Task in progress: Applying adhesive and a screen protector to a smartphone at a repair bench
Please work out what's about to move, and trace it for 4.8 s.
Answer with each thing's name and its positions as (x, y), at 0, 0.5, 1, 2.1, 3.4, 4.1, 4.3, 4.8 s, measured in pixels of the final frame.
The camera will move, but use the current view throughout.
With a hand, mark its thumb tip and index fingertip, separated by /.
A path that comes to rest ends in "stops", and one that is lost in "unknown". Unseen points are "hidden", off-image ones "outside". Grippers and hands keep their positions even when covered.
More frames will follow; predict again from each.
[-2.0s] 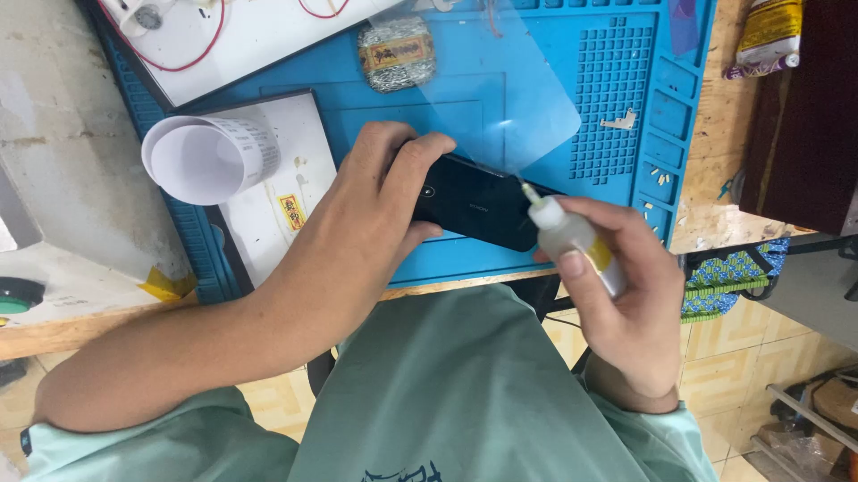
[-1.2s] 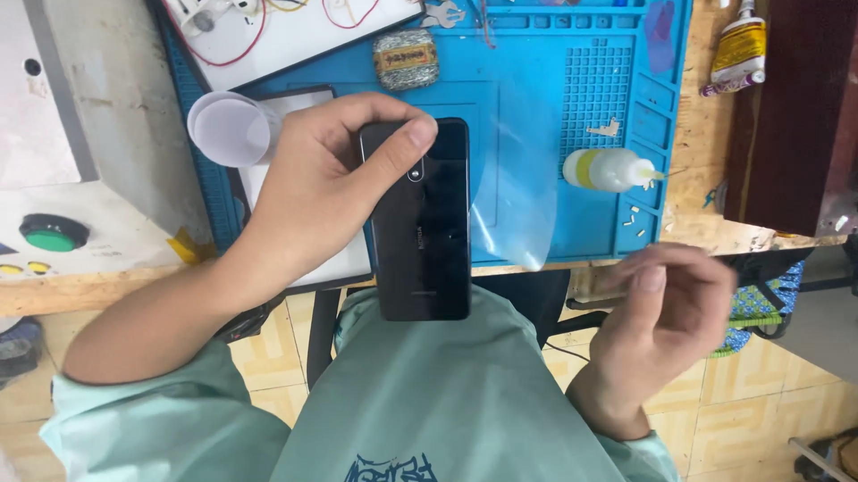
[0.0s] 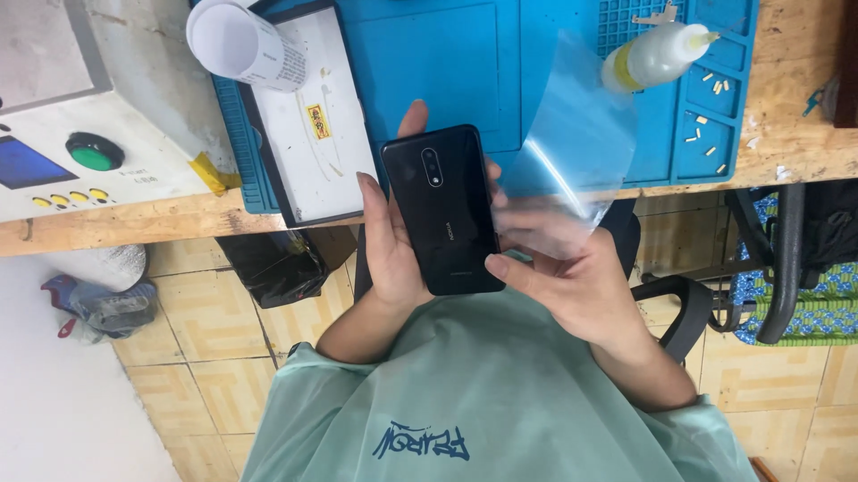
black Nokia smartphone: (445, 212) (432, 217) (435, 205) (432, 197) (439, 196) stops
clear plastic film sheet: (570, 147) (548, 133) (586, 95) (605, 90) (598, 86) (594, 87) stops
left hand: (359, 179)/(419, 106) (353, 178)/(412, 161) (356, 169)/(417, 151) (359, 159)/(416, 140) (367, 156)/(425, 137) stops
right hand: (493, 263)/(490, 236) (500, 214)/(503, 202) (493, 206)/(501, 192) (489, 191)/(497, 187) (488, 179)/(499, 181) (487, 173)/(499, 175) (489, 171)/(498, 174) (491, 165)/(501, 171)

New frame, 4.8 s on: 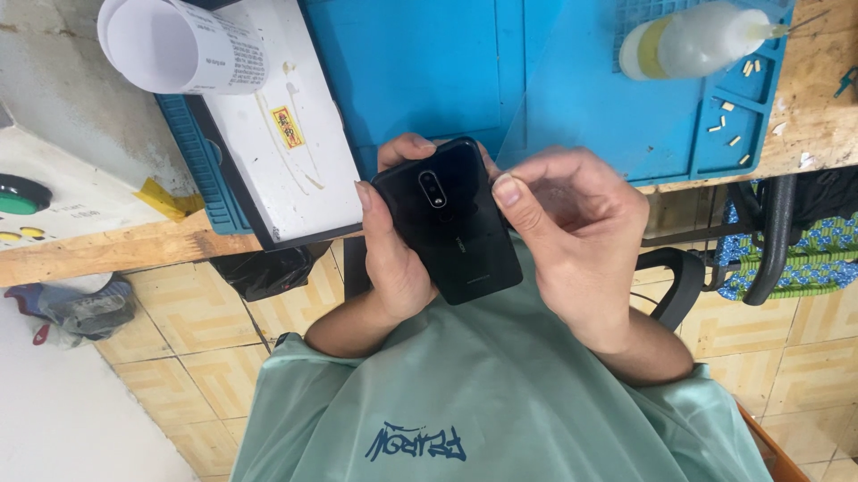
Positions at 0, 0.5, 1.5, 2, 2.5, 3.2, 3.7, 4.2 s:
black Nokia smartphone: (452, 224) (455, 224) (433, 172) (433, 175) (434, 180) (428, 186) (423, 210) (409, 205)
small squeeze bottle with yellow label: (689, 42) (689, 42) (689, 42) (564, 221) (550, 218) (664, 77) stops
clear plastic film sheet: (617, 83) (618, 81) (505, 33) (507, 17) (508, 30) (499, 39) (521, 82) outside
left hand: (362, 187)/(429, 156) (369, 188)/(434, 157) (329, 125)/(384, 48) (328, 124)/(399, 60) (331, 128)/(404, 67) (321, 140)/(398, 75) (323, 166)/(399, 116) (310, 167)/(407, 122)
right hand: (502, 181)/(512, 185) (503, 172)/(514, 177) (640, 72)/outside (539, 239)/(548, 169) (526, 222)/(530, 169) (617, 118)/(752, 31) (520, 167)/(503, 121) (473, 143)/(490, 124)

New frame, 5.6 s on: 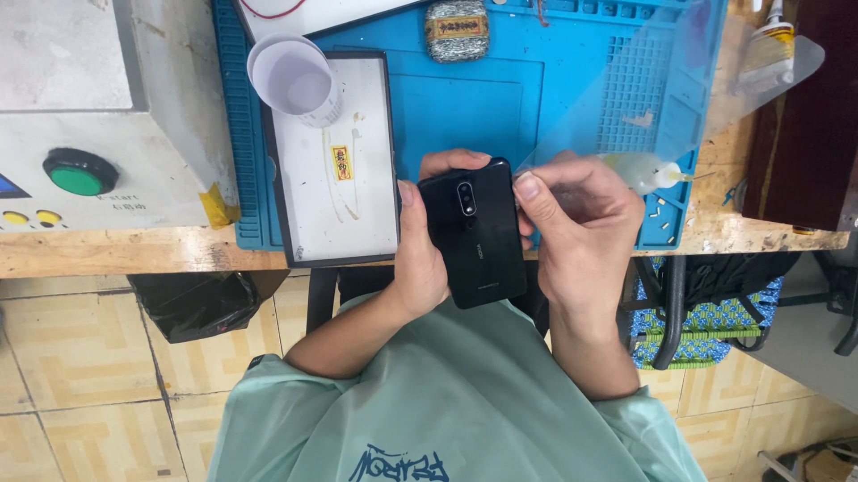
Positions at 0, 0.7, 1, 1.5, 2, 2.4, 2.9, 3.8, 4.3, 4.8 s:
small squeeze bottle with yellow label: (635, 173) (635, 173) (635, 173) (635, 173) (635, 173) (651, 189) (555, 248) (556, 223) (678, 151) (632, 57)
clear plastic film sheet: (664, 104) (663, 100) (663, 99) (661, 100) (532, 129) (548, 119) (544, 127) (551, 108) (536, 95) (535, 102)
left hand: (404, 185)/(485, 169) (412, 188)/(492, 169) (412, 186)/(493, 172) (410, 182)/(490, 166) (385, 186)/(458, 162) (388, 181)/(466, 141) (388, 186)/(459, 136) (408, 173)/(463, 126) (415, 180)/(457, 127) (394, 177)/(459, 149)
right hand: (520, 174)/(525, 175) (520, 168)/(525, 171) (523, 164)/(525, 168) (519, 166)/(523, 171) (675, 218)/(762, 194) (638, 195)/(692, 183) (556, 264)/(551, 231) (562, 240)/(555, 204) (685, 171)/(751, 134) (710, 128)/(723, 125)

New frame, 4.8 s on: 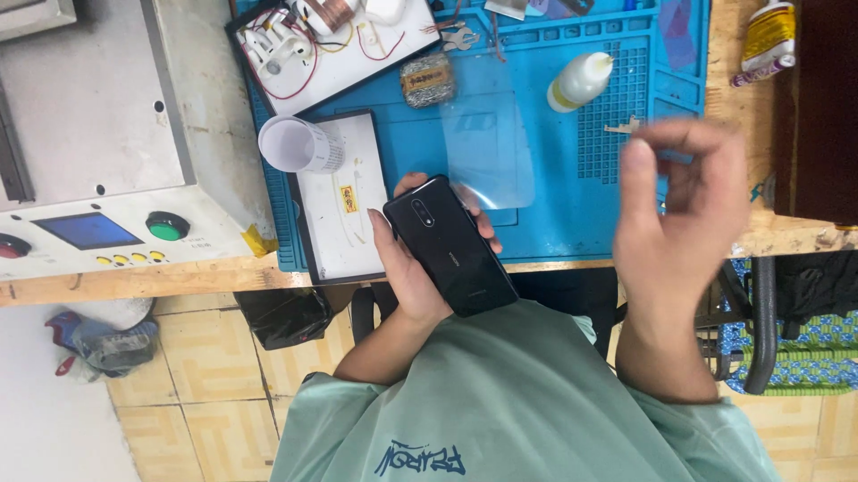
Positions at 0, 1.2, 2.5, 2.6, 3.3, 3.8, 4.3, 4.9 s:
clear plastic film sheet: (488, 134) (534, 86) (529, 87) (530, 86) (541, 96) (509, 114) (539, 104) (554, 108)
left hand: (372, 210)/(426, 182) (365, 230)/(419, 201) (368, 221)/(420, 194) (368, 220)/(421, 194) (370, 228)/(424, 202) (366, 228)/(417, 203) (365, 218)/(433, 193) (366, 222)/(432, 195)
right hand: (639, 141)/(651, 138) (456, 195)/(467, 198) (453, 184)/(464, 192) (453, 181)/(465, 192) (456, 192)/(463, 199) (462, 201)/(473, 201) (463, 186)/(470, 188) (468, 192)/(477, 197)

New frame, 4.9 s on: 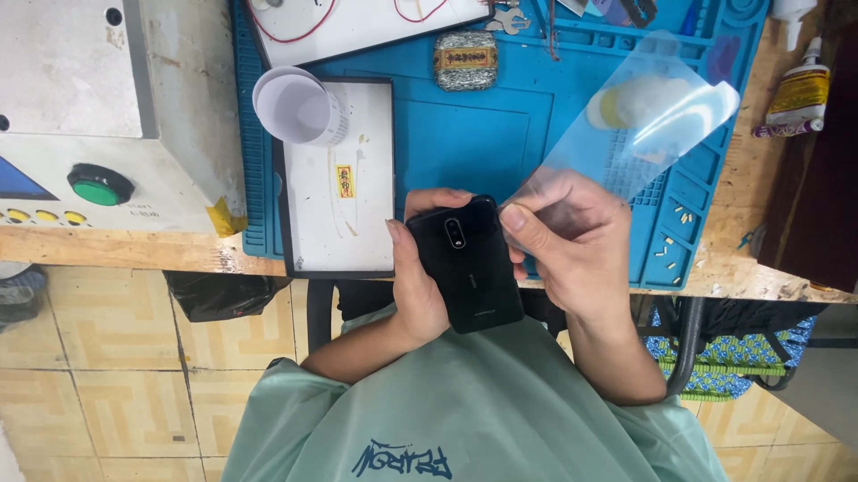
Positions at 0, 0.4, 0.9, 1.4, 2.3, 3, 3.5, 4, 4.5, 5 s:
clear plastic film sheet: (623, 134) (627, 134) (635, 143) (650, 136) (645, 136) (639, 135) (642, 149) (657, 147) stops
left hand: (392, 227)/(473, 207) (396, 227)/(479, 213) (396, 217)/(482, 200) (399, 222)/(475, 200) (402, 217)/(470, 197) (389, 218)/(458, 197) (386, 227)/(457, 205) (398, 218)/(474, 198) (399, 211)/(468, 197) (399, 212)/(468, 196)
right hand: (504, 206)/(512, 213) (507, 207)/(513, 215) (514, 206)/(521, 217) (507, 195)/(514, 207) (507, 183)/(514, 195) (503, 188)/(512, 199) (506, 206)/(516, 219) (514, 191)/(518, 210) (510, 185)/(517, 203) (509, 184)/(513, 203)

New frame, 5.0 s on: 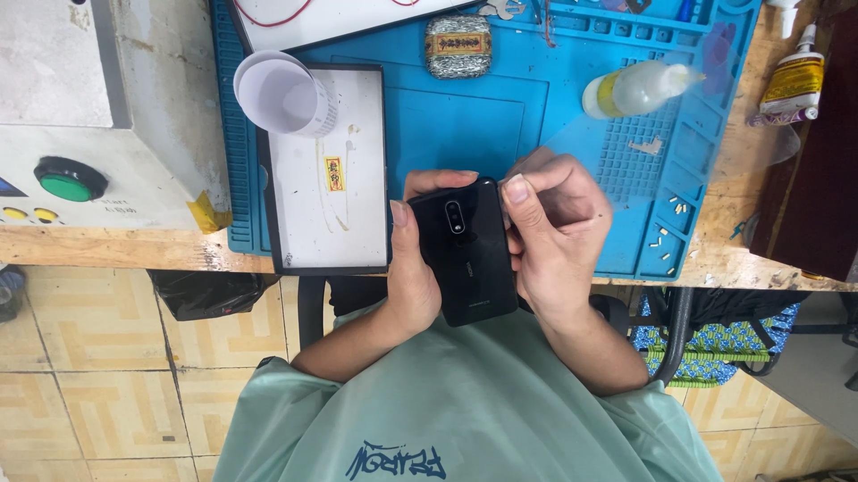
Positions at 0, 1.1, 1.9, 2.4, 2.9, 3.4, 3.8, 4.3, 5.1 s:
black Nokia smartphone: (465, 253) (461, 257) (451, 245) (458, 243) (458, 240) (455, 243) (448, 253) (443, 243) (439, 229)
small squeeze bottle with yellow label: (635, 88) (635, 88) (653, 120) (560, 259) (548, 256) (656, 99) (640, 93) stops
clear plastic film sheet: (654, 135) (553, 119) (514, 128) (522, 119) (518, 115) (518, 120) (513, 127) (552, 95) (609, 88)
left hand: (394, 205)/(464, 187) (378, 211)/(444, 186) (364, 201)/(435, 163) (376, 202)/(442, 169) (370, 202)/(440, 168) (373, 206)/(445, 164) (369, 213)/(435, 184) (362, 221)/(434, 191) (372, 208)/(442, 187)
right hand: (507, 175)/(511, 194) (497, 195)/(505, 190) (630, 135)/(703, 114) (555, 274)/(558, 219) (541, 260)/(543, 214) (623, 116)/(704, 88) (617, 213)/(577, 227) (494, 191)/(511, 195) (488, 181)/(494, 176)

